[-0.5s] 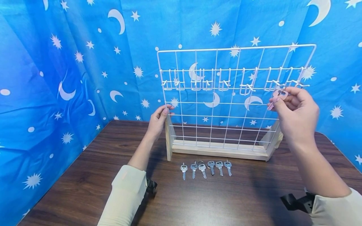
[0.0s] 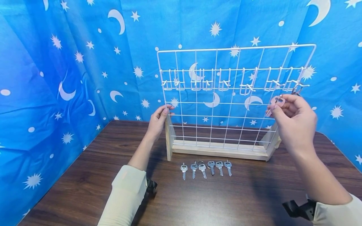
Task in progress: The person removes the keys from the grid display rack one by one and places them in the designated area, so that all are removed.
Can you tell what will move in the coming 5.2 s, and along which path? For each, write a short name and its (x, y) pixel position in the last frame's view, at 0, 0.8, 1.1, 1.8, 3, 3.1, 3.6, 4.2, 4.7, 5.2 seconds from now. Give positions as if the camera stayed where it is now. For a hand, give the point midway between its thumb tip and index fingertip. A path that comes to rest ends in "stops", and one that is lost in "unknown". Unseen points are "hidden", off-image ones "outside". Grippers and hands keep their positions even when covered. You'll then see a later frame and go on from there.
silver key with ring: (275, 104) (272, 116) (270, 121) (263, 129) (252, 143) (252, 144) (249, 149) (245, 156) (240, 162) (238, 168)
right hand: (276, 102) (273, 113) (271, 118) (264, 126) (253, 140) (253, 141) (250, 146) (245, 155) (241, 162) (238, 167)

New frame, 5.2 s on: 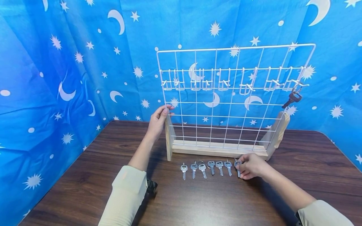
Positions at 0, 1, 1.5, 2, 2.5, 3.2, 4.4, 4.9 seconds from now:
dark metal key with large ring: (293, 99) (293, 99) (293, 99) (293, 99) (293, 99) (292, 99) (300, 100) (303, 102)
right hand: (238, 167) (239, 168) (239, 168) (242, 168) (268, 135) (291, 99) (301, 96) (303, 97)

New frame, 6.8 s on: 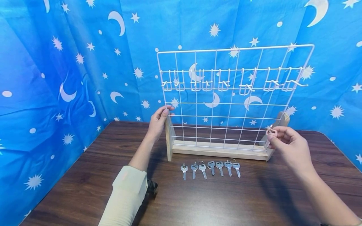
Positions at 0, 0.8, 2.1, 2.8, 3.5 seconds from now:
dark metal key with large ring: (270, 135) (259, 150) (255, 169) (253, 171) (252, 172)
right hand: (270, 134) (260, 147) (257, 167) (255, 170) (255, 171)

